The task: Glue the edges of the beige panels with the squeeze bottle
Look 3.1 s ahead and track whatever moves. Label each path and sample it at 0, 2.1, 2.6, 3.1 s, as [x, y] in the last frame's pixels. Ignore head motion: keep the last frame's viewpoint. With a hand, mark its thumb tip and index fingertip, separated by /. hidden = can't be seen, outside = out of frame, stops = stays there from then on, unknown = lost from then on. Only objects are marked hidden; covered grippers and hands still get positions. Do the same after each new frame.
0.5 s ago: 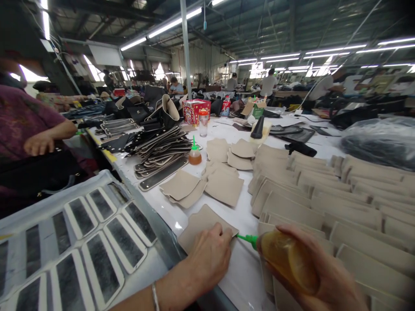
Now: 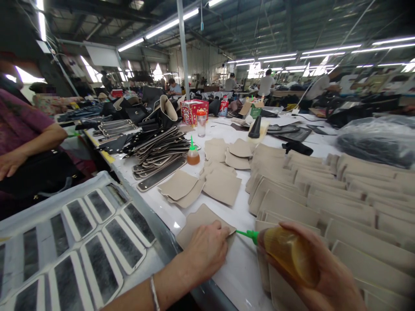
amber glue squeeze bottle with green nozzle: [287, 253] [283, 285] [288, 263] [290, 270]
left hand: [222, 240]/[230, 242] [224, 242]/[232, 232] stops
right hand: [278, 255]/[278, 230] [271, 286]/[272, 253] [275, 264]/[280, 238] [275, 269]/[281, 242]

